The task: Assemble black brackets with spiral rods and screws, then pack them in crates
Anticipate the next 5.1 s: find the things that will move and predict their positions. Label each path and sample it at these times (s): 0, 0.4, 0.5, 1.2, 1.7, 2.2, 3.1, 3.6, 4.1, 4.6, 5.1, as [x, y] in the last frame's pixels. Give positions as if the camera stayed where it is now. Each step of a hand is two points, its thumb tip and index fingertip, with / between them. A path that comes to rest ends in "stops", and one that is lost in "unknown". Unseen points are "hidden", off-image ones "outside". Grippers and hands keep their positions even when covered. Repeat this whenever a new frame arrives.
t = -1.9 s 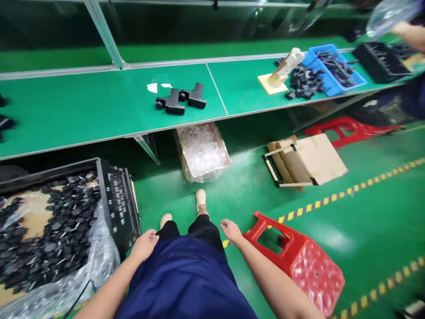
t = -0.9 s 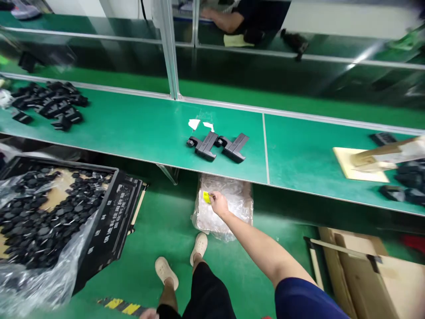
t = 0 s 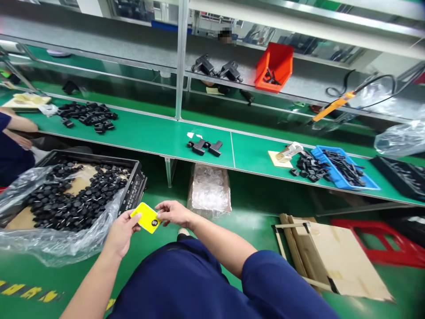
yellow card with black round logo: [146, 217] [152, 209] [154, 206] [147, 204] [143, 206] [145, 197] [138, 200] stops
left hand: [144, 214]/[140, 210] [148, 209]/[144, 206] [148, 207]/[144, 205] [142, 209]/[138, 206] [138, 208]/[133, 205] [143, 205]/[140, 197] [132, 208]/[130, 200] [131, 210]/[129, 200] [131, 211]/[129, 199] [129, 212]/[128, 199] [128, 213]/[126, 201]
right hand: [153, 220]/[155, 211] [164, 209]/[162, 207] [164, 205]/[163, 202] [158, 198]/[157, 194] [155, 205]/[153, 200] [146, 202]/[146, 197] [148, 204]/[144, 203] [149, 204]/[144, 203] [149, 203]/[143, 201] [148, 203]/[142, 202] [147, 204]/[140, 203]

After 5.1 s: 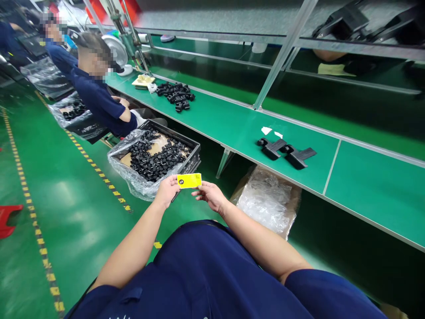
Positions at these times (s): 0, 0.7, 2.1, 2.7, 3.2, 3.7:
yellow card with black round logo: [189, 181] [188, 181] [105, 191] [34, 187] outside outside
left hand: [181, 188]/[182, 177] [179, 189]/[182, 178] [98, 200]/[101, 191] [26, 193]/[28, 190] outside outside
right hand: [197, 188]/[193, 184] [196, 188]/[192, 185] [114, 192]/[109, 192] [45, 184]/[40, 186] [4, 172]/[0, 174] outside

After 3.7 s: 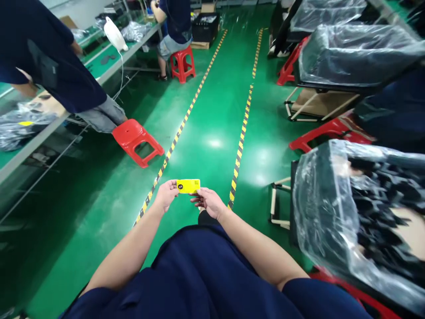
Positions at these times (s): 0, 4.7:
right hand: [196, 191]/[192, 190] outside

